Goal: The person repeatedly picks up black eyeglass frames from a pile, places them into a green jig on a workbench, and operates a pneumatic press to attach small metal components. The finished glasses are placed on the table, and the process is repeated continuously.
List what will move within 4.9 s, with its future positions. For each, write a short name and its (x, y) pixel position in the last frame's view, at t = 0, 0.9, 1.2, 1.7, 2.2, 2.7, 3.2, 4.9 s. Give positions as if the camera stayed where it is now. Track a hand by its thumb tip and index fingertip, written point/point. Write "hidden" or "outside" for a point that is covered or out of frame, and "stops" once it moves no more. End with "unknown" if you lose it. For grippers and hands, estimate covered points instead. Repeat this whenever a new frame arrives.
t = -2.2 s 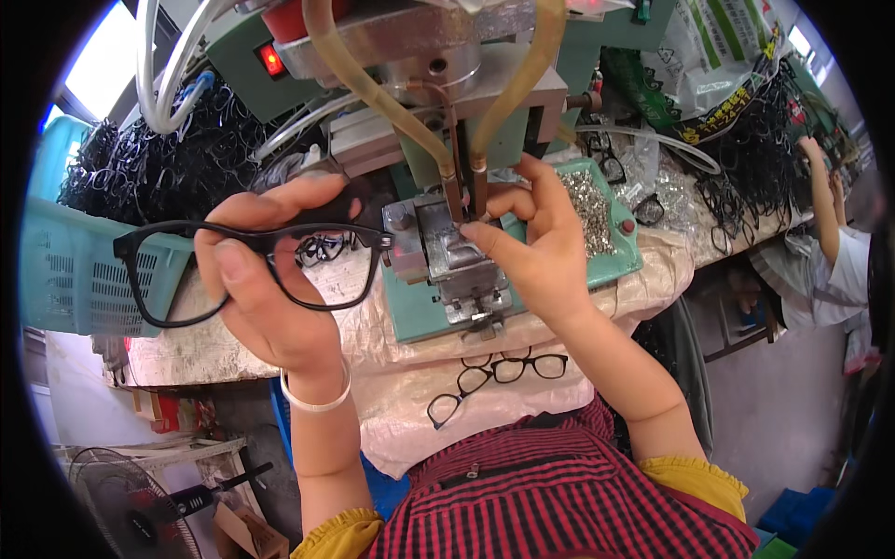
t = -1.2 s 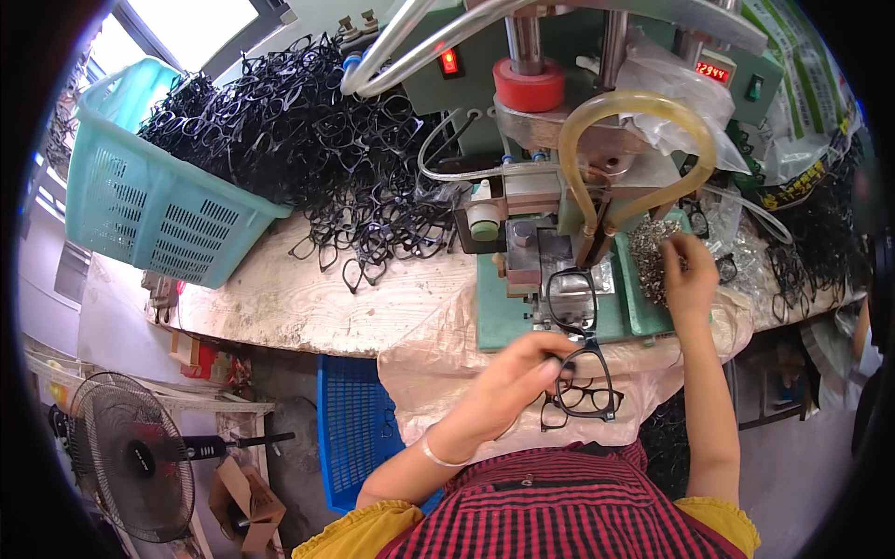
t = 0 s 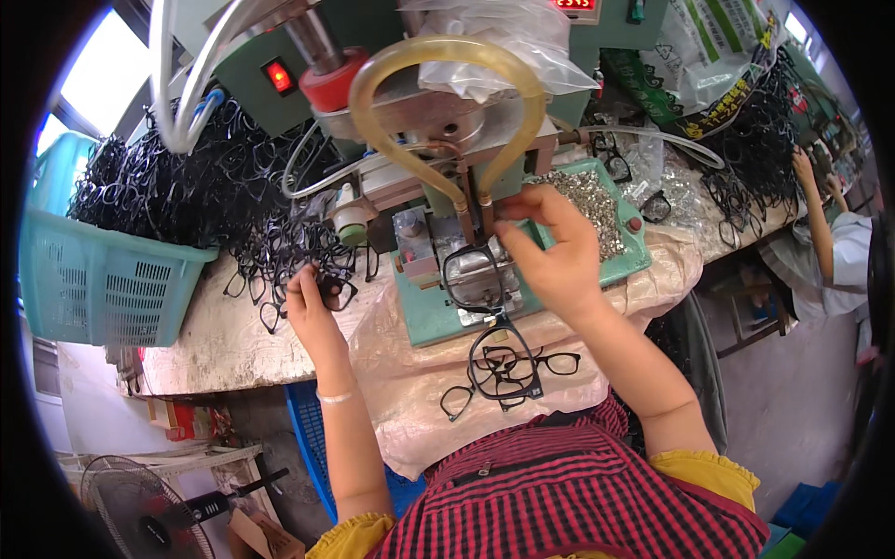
black eyeglass frame: (324, 289) (446, 328) (492, 317) (490, 319) (490, 319) (490, 319) hidden hidden
black eyeglass frame: hidden hidden hidden hidden hidden (288, 303) (330, 260) (492, 320)
left hand: (300, 271)/(313, 267) (456, 338)/(458, 318) (496, 334)/(501, 320) (321, 367)/(316, 355) (339, 290)/(327, 293) (258, 294)/(282, 313) (283, 258)/(331, 268) (283, 215)/(272, 223)
right hand: (504, 228)/(507, 199) (542, 245)/(537, 201) (581, 230)/(585, 219) (633, 209)/(627, 203) (597, 232)/(596, 223) (499, 225)/(508, 189) (483, 245)/(495, 191) (557, 239)/(559, 231)

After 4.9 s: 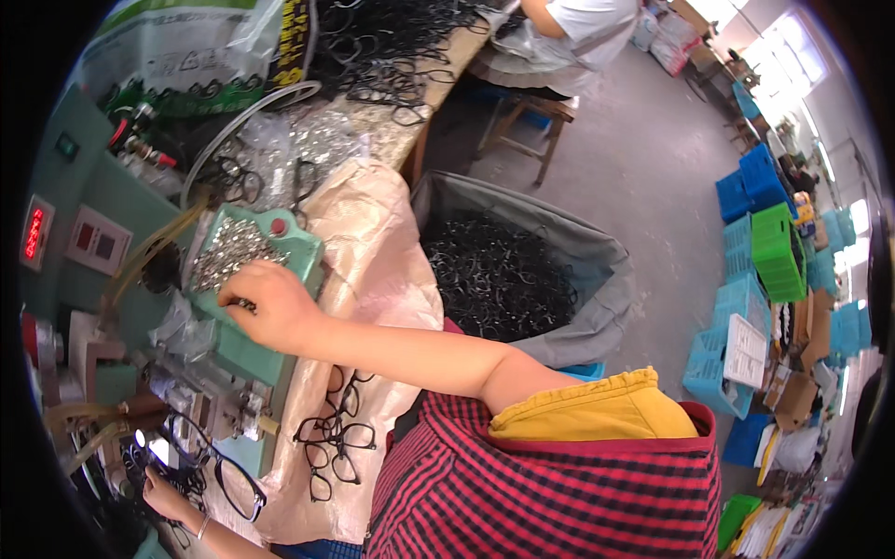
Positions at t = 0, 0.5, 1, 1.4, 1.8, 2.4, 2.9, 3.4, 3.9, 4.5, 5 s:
black eyeglass frame: hidden (151, 503) hidden (155, 538) (212, 456) (214, 455) (215, 455) (215, 455) hidden hidden hidden
black eyeglass frame: hidden hidden hidden hidden hidden hidden hidden (173, 499) outside (238, 512) (220, 446)
left hand: (143, 464)/(148, 475) (138, 496)/(142, 489) unknown
right hand: (227, 316)/(222, 309) (169, 384)/(146, 341) (167, 401)/(142, 355) (179, 396)/(154, 370) (242, 277)/(239, 266) (251, 274)/(245, 261) (227, 282)/(227, 277) (219, 272)/(214, 266) (171, 396)/(151, 353) (222, 323)/(206, 305) (231, 285)/(223, 274)

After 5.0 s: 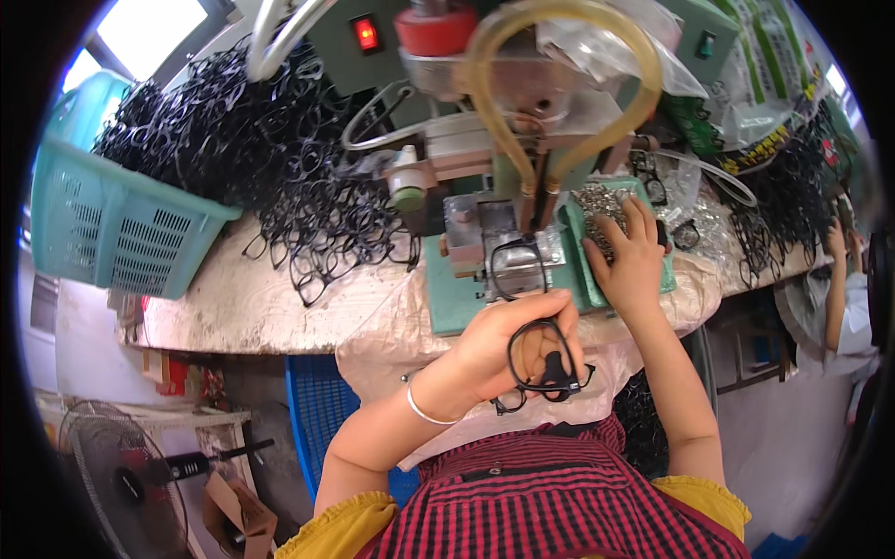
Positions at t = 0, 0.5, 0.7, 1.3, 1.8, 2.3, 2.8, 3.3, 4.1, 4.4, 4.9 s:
black eyeglass frame: hidden hidden hidden hidden (306, 243) (306, 247) (532, 324) (531, 320) (531, 320) (531, 320) hidden
black eyeglass frame: hidden hidden hidden hidden hidden hidden hidden hidden hidden (345, 271) (360, 306)
left hand: (555, 289)/(562, 327) (331, 302)/(334, 302) (327, 237)/(328, 226) (302, 236)/(310, 234) (283, 227)/(300, 228) (273, 233)/(349, 215) (539, 293)/(555, 322) (452, 341)/(468, 346) (335, 275)/(330, 273) (333, 251)/(341, 259) (334, 348)/(335, 318)
right hand: (604, 236)/(609, 225) (622, 238)/(630, 233) (620, 222)/(625, 216) (596, 245)/(598, 232) (529, 232)/(549, 194) (524, 238)/(543, 189) (613, 244)/(621, 225) (637, 229)/(637, 220) (651, 277)/(653, 267) (555, 232)/(562, 207) (534, 237)/(554, 190)

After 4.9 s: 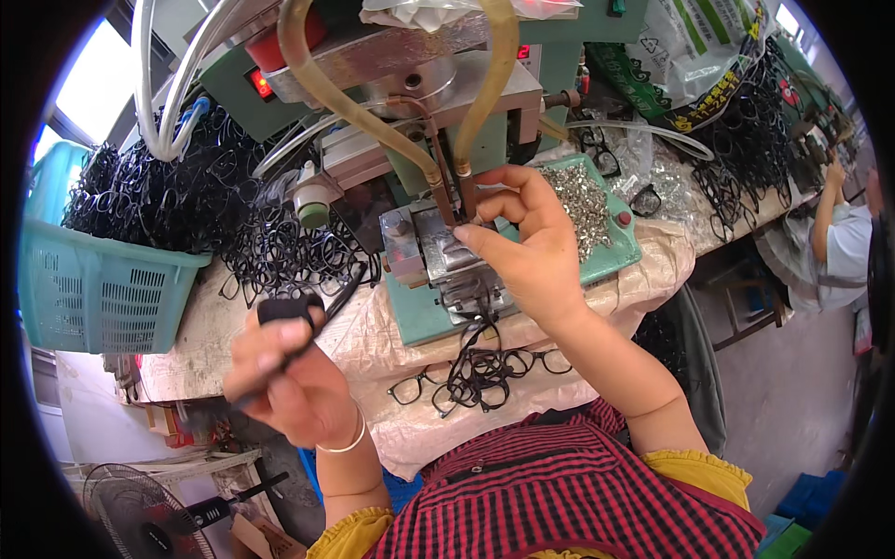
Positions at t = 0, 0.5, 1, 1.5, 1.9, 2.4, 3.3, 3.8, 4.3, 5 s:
black eyeglass frame: (296, 335) (477, 312) (474, 319) (474, 319) (474, 319) hidden hidden hidden hidden hidden
black eyeglass frame: hidden hidden hidden hidden hidden (273, 294) (479, 319) (476, 318) (476, 318) hidden
left hand: (286, 377)/(281, 349) (478, 340)/(488, 320) (314, 365)/(295, 346) (283, 222)/(276, 209) (281, 245)/(285, 257) (271, 286)/(275, 268) (467, 353)/(453, 326) (269, 237)/(271, 224) (228, 290)/(237, 292) (241, 302)/(253, 282)
right hand: (468, 235)/(482, 184) (573, 225)/(576, 215) (585, 207)/(585, 199) (584, 222)/(586, 213) (548, 241)/(545, 229) (471, 232)/(486, 191) (585, 210)/(584, 202) (560, 204)/(560, 194) (589, 256)/(588, 245) (470, 246)/(482, 188)

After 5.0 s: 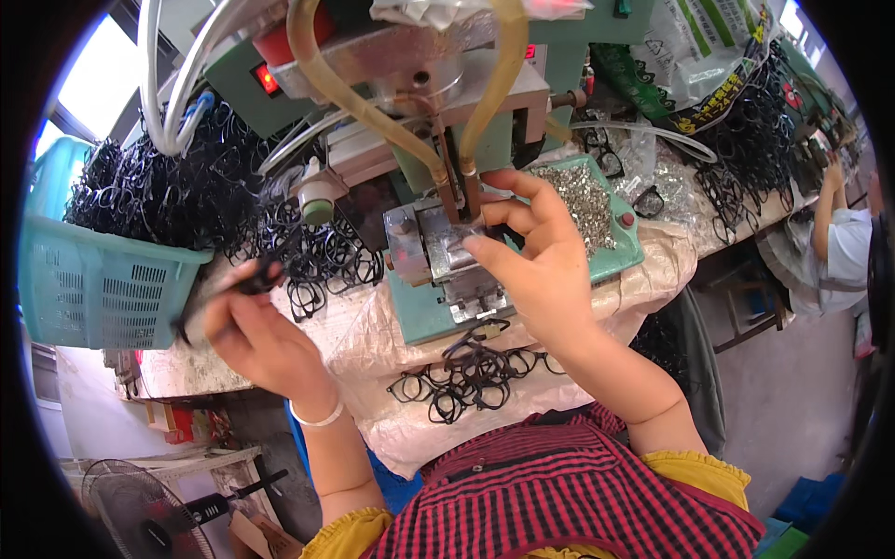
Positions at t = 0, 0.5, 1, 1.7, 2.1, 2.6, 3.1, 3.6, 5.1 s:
black eyeglass frame: (235, 289) (484, 314) (481, 316) (481, 316) (481, 316) hidden hidden hidden hidden
black eyeglass frame: hidden hidden hidden hidden (298, 296) (256, 232) (484, 312) (483, 318) hidden
left hand: (241, 299)/(253, 279) (487, 328)/(495, 315) (283, 320)/(276, 311) (263, 289)/(264, 282) (287, 293)/(294, 281) (264, 246)/(265, 215) (486, 330)/(497, 315) (362, 352)/(354, 335) (222, 279)/(228, 259)
right hand: (474, 244)/(487, 186) (572, 228)/(576, 218) (594, 199)/(589, 192) (602, 255)/(600, 244) (487, 227)/(494, 190) (465, 232)/(477, 177) (577, 221)/(582, 211) (561, 213)/(566, 208) (472, 235)/(485, 180)

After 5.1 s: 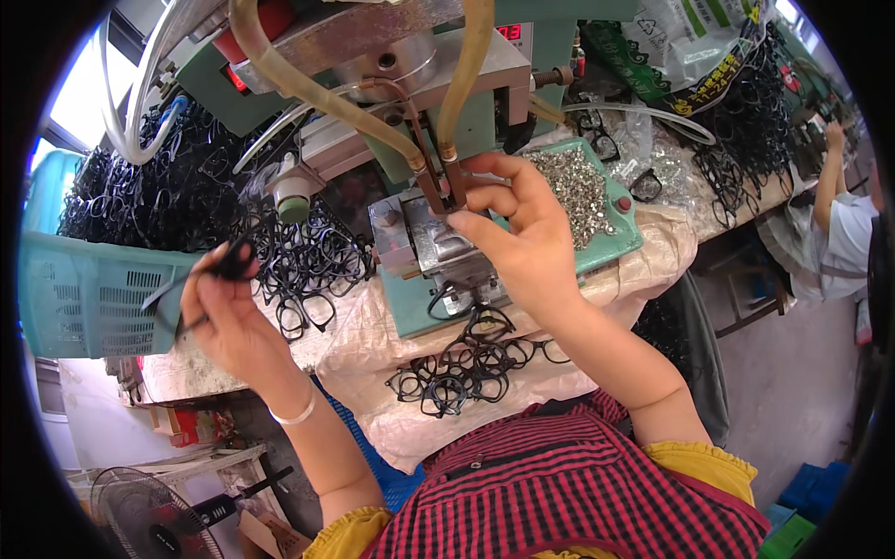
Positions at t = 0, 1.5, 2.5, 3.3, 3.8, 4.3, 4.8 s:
black eyeglass frame: (203, 284) (496, 292) hidden hidden hidden hidden hidden
black eyeglass frame: hidden hidden (233, 244) (476, 308) stops
left hand: (211, 281)/(217, 261) (299, 208)/(286, 217) (242, 259)/(241, 224) (487, 327)/(483, 306) (269, 258)/(267, 250) (259, 239)/(258, 238) (268, 292)/(272, 275)
right hand: (460, 224)/(472, 168) (587, 198)/(582, 188) (450, 223)/(463, 182) (553, 191)/(551, 180) (548, 179)/(551, 168) (581, 236)/(582, 223) (477, 217)/(490, 181)

